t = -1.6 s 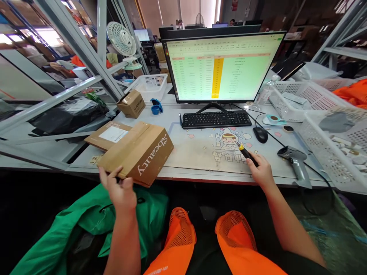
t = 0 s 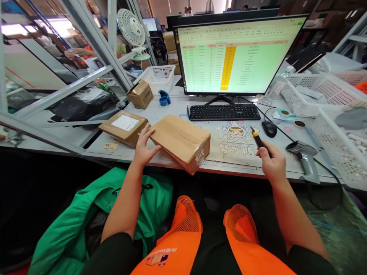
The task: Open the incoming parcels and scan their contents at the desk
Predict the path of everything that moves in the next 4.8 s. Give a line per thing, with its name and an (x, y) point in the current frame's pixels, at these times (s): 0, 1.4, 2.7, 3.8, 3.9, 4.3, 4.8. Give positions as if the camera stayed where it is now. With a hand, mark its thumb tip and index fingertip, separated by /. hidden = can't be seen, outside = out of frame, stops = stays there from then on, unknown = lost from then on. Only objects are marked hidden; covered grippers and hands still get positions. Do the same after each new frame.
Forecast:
larger brown cardboard parcel: (181, 142) (210, 145) (205, 149) (181, 132) (181, 131) (193, 135) (192, 136)
black and yellow utility knife: (259, 142) (253, 146) (262, 149) stops
small flat white product box: hidden hidden (205, 141) (205, 141) (184, 137) (186, 141) (189, 142)
left hand: (167, 148)/(159, 134) (206, 136)/(210, 121) unknown
right hand: (259, 147)/(256, 138) (253, 141)/(256, 141) (241, 175)/(247, 174) (219, 149)/(211, 147) (195, 146)/(187, 140) (189, 148)/(187, 141) (192, 134)/(194, 132)

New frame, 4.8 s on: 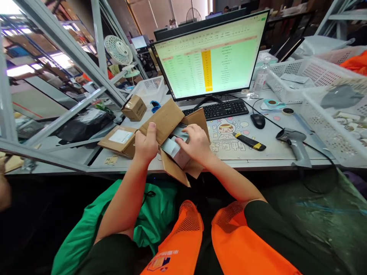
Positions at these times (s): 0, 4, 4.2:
small flat white product box: (178, 145) (208, 143) (208, 143)
right hand: (176, 137)/(179, 135) outside (315, 161)/(309, 156)

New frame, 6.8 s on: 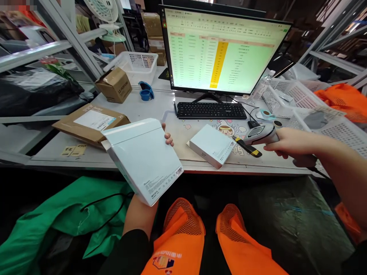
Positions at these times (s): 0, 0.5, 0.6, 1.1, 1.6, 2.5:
grey barcode scanner: (265, 135) (239, 162) (256, 154) (279, 147) stops
large white box with black squiggle: hidden (152, 160) (143, 168) (137, 160) (137, 154) (138, 153)
right hand: (263, 150)/(258, 147) (238, 181)/(234, 176) (250, 167)/(248, 163) (278, 146)/(282, 148) (223, 117)/(225, 115) (223, 117)/(226, 111)

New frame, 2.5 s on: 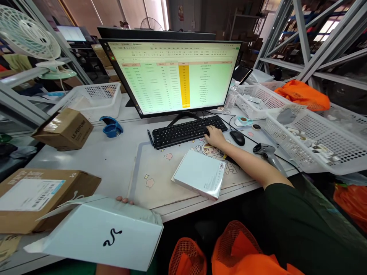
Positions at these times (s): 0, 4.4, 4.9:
smaller brown parcel with shipping label: (43, 199) (145, 176) (80, 228)
grey barcode scanner: (267, 154) (216, 205) (271, 159)
left hand: (98, 206)/(118, 202) (160, 147)/(151, 150) (13, 241)/(16, 214)
right hand: (205, 134)/(207, 127) (216, 230)/(205, 211) (269, 158)/(274, 159)

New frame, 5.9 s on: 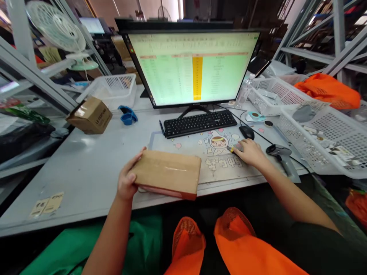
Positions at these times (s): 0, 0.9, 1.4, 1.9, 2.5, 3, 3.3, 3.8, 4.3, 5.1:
smaller brown parcel with shipping label: (167, 174) (182, 172) (180, 173) (149, 170) (150, 178) (154, 174) (192, 174) (189, 176) (188, 173) (189, 182)
black and yellow utility knife: (236, 151) (218, 193) (241, 160) (234, 175) (186, 196) (232, 165) (198, 182) (218, 164) (257, 170) (257, 170)
left hand: (138, 168)/(146, 153) (191, 194)/(186, 176) (186, 196)/(183, 179) (113, 182)/(120, 175) (160, 206)/(154, 181) (140, 189)/(133, 165) (181, 190)/(175, 180) (179, 190)/(174, 181) (200, 160)/(206, 143) (184, 167)/(185, 159)
right hand: (232, 147)/(235, 142) (227, 199)/(220, 186) (241, 166)/(238, 154) (235, 180)/(230, 169) (195, 200)/(188, 189) (235, 169)/(230, 158) (210, 181)/(200, 170) (225, 162)/(232, 161) (224, 154)/(224, 147) (229, 198)/(221, 197)

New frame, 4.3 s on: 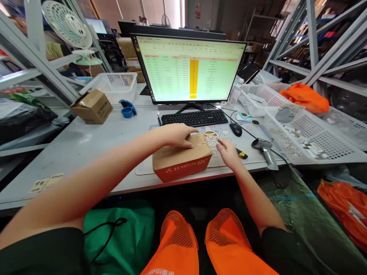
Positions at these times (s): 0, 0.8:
left hand: (192, 145)/(199, 132) (178, 146)/(179, 143)
right hand: (214, 143)/(215, 139) (214, 171)/(208, 171)

